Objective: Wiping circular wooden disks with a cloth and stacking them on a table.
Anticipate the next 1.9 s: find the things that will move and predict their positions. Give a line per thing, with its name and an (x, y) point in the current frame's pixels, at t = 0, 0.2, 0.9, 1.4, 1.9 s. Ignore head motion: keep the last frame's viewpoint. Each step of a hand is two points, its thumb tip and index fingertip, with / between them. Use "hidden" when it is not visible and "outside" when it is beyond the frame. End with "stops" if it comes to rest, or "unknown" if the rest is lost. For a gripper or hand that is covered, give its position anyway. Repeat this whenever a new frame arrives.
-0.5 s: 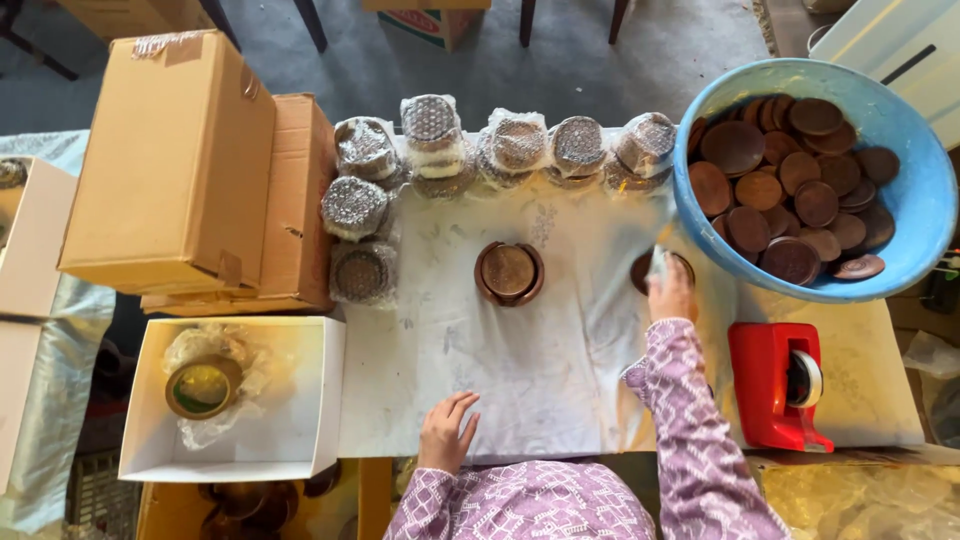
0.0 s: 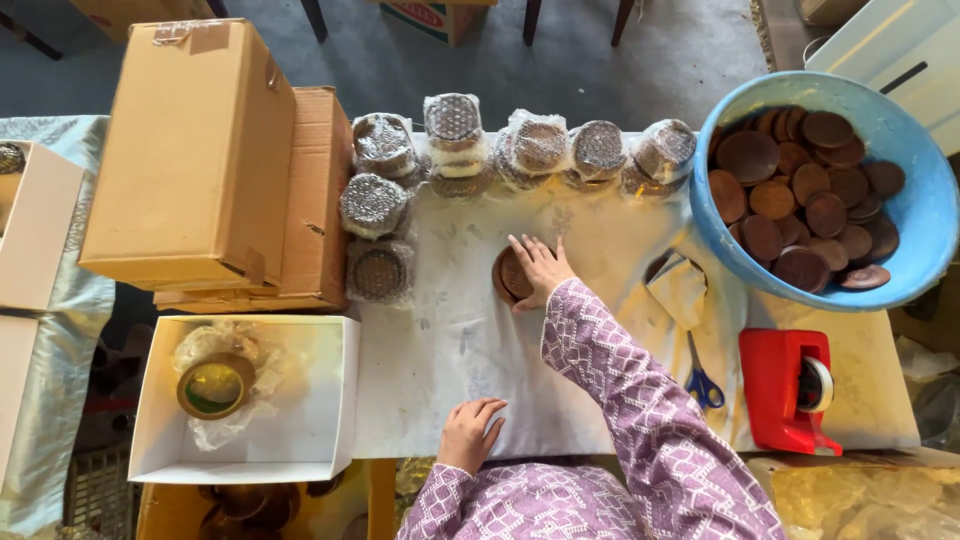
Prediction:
left hand: (501, 418)/(501, 401) (483, 418)/(483, 399) (487, 310)/(482, 293) (509, 279)/(498, 267) (515, 296)/(502, 279)
right hand: (515, 312)/(515, 234) (522, 312)/(515, 234) (561, 272)/(568, 265) (562, 277)/(569, 267) (569, 278)/(572, 271)

